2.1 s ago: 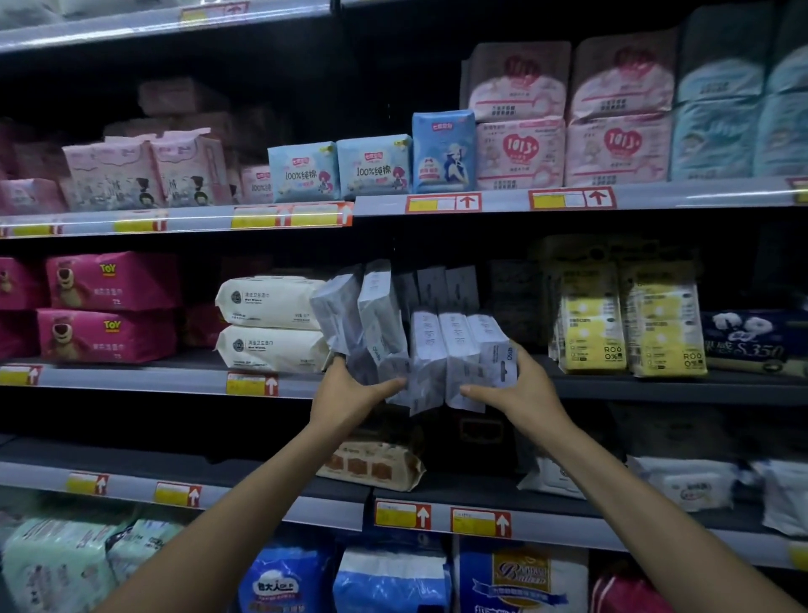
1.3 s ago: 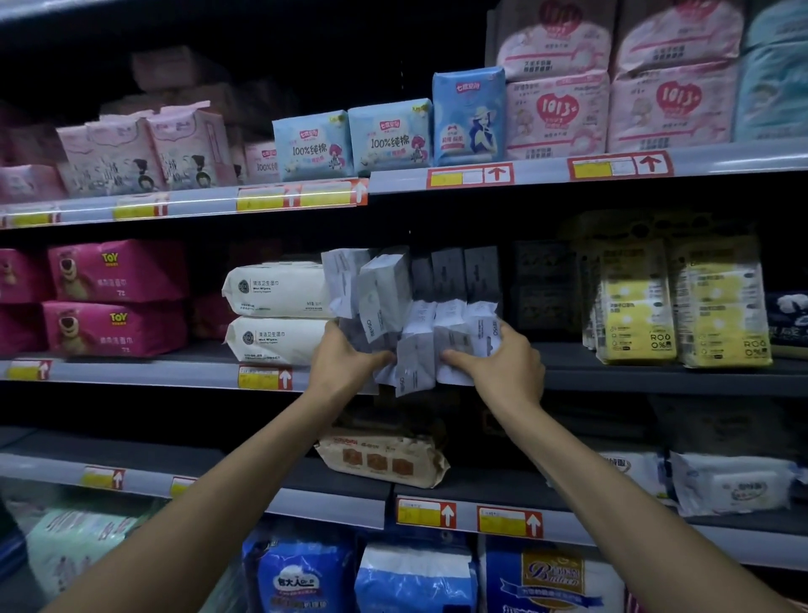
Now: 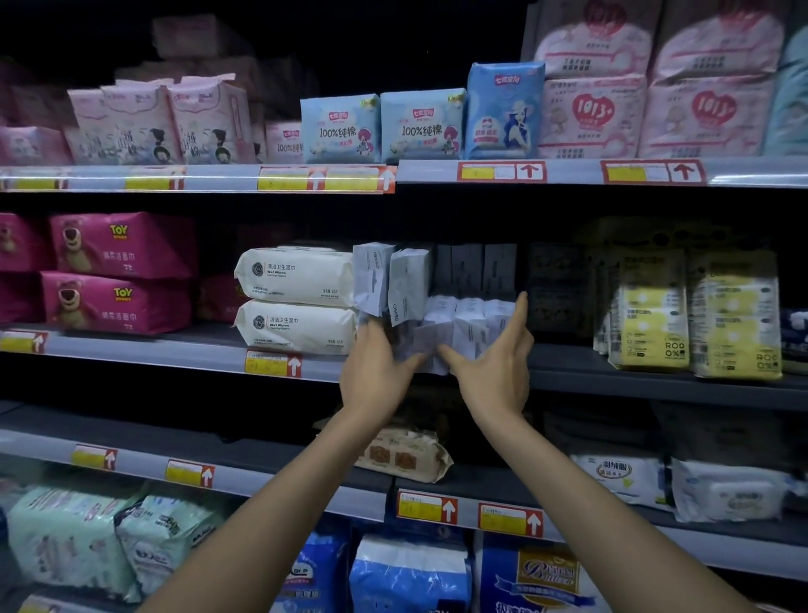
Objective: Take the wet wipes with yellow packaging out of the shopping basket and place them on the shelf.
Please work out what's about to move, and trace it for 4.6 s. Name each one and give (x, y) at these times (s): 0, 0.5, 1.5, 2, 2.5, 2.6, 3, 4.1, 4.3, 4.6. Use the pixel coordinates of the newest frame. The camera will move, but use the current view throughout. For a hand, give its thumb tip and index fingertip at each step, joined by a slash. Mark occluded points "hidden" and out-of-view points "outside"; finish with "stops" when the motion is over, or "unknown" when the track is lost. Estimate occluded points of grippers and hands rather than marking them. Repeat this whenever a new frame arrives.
left hand: (424, 355)/(391, 331) (443, 372)/(428, 346) (425, 372)/(421, 358) (386, 334)/(370, 280) (387, 335)/(372, 286) (385, 333)/(372, 286) (476, 347)/(480, 310) (483, 367)/(481, 317) (428, 384)/(450, 337) (408, 384)/(435, 336)
right hand: (441, 345)/(523, 295) (473, 343)/(490, 338) (486, 346)/(515, 298) (400, 311)/(404, 254) (414, 337)/(408, 271) (443, 340)/(427, 287) (520, 305)/(521, 271) (520, 295)/(516, 288) (484, 346)/(512, 302) (471, 350)/(510, 299)

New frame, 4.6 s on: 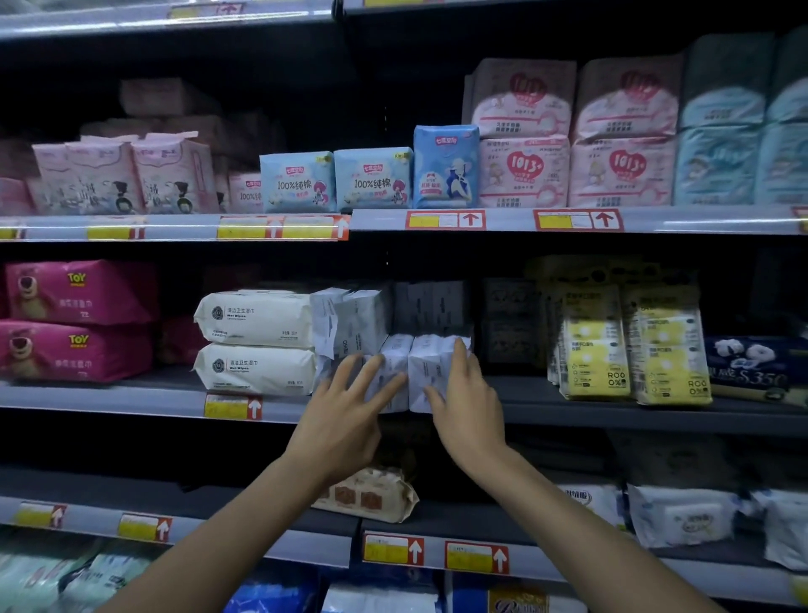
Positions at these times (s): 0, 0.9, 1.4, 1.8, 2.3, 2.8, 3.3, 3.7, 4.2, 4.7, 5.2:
yellow wet wipes pack: (593, 340) (593, 340) (593, 340) (599, 339) (594, 337) (580, 335) (579, 333) (578, 334) (578, 335) (599, 335) (586, 337)
yellow wet wipes pack: (668, 344) (668, 344) (668, 344) (670, 344) (663, 342) (643, 338) (647, 337) (646, 338) (646, 338) (665, 338) (655, 340)
left hand: (366, 424)/(392, 376) (381, 372)/(389, 331) (569, 372)/(551, 319) (610, 378)/(564, 313) (616, 378)/(575, 311) (598, 375)/(573, 313) (581, 374)/(592, 304) (580, 374)/(591, 306) (582, 371)/(597, 312) (597, 372)/(591, 309) (372, 396)/(352, 350)
right hand: (427, 388)/(462, 337) (451, 399)/(416, 340) (619, 378)/(610, 322) (678, 387)/(690, 331) (661, 376)/(677, 327) (633, 370)/(660, 318) (639, 376)/(636, 309) (640, 377)/(638, 315) (649, 378)/(650, 323) (661, 359)/(653, 304) (433, 391)/(460, 371)

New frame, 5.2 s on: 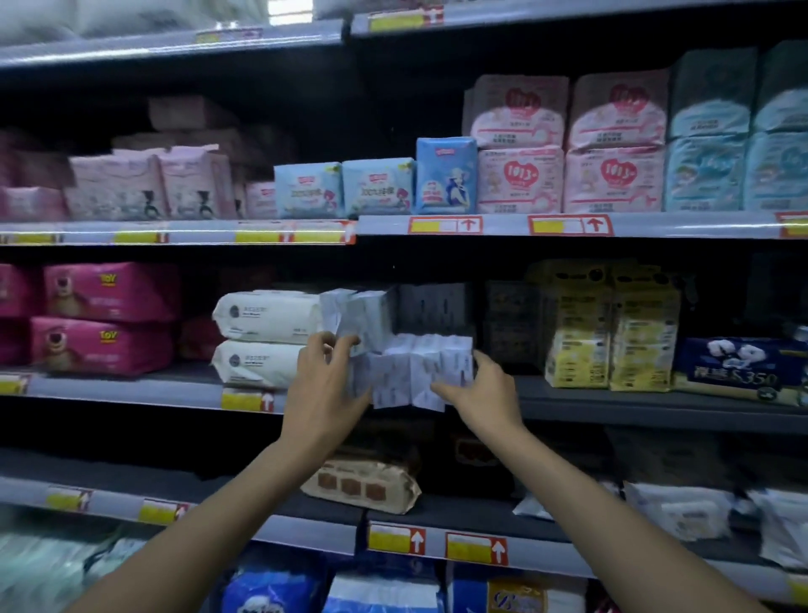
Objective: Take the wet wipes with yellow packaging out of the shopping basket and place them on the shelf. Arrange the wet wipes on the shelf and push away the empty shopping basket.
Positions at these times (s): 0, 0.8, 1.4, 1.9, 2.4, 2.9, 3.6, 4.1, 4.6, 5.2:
left hand: (373, 387)/(355, 345) (371, 405)/(353, 334) (410, 516)/(380, 421) outside/(377, 553) outside outside outside outside unknown
right hand: (430, 383)/(457, 365) (419, 394)/(464, 362) (457, 534)/(490, 401) outside/(524, 538) outside outside outside (133, 495)/(111, 475) outside outside

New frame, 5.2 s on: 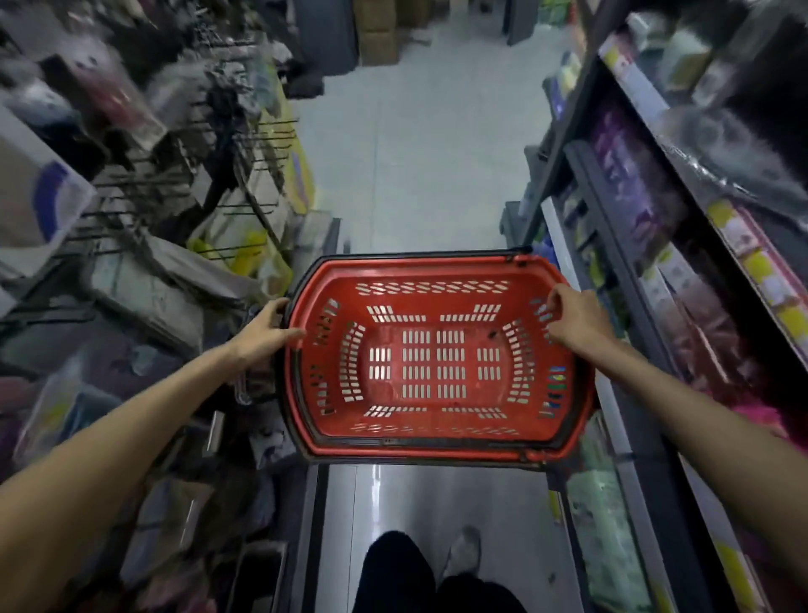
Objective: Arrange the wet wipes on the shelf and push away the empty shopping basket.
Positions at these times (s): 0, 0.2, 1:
red shopping basket: (433, 359) (421, 285) (404, 111)
left hand: (308, 329)/(290, 298) (309, 266)/(290, 242) (329, 113)/(321, 101)
right hand: (554, 329)/(551, 314) (531, 263)/(526, 249) (490, 111)/(487, 102)

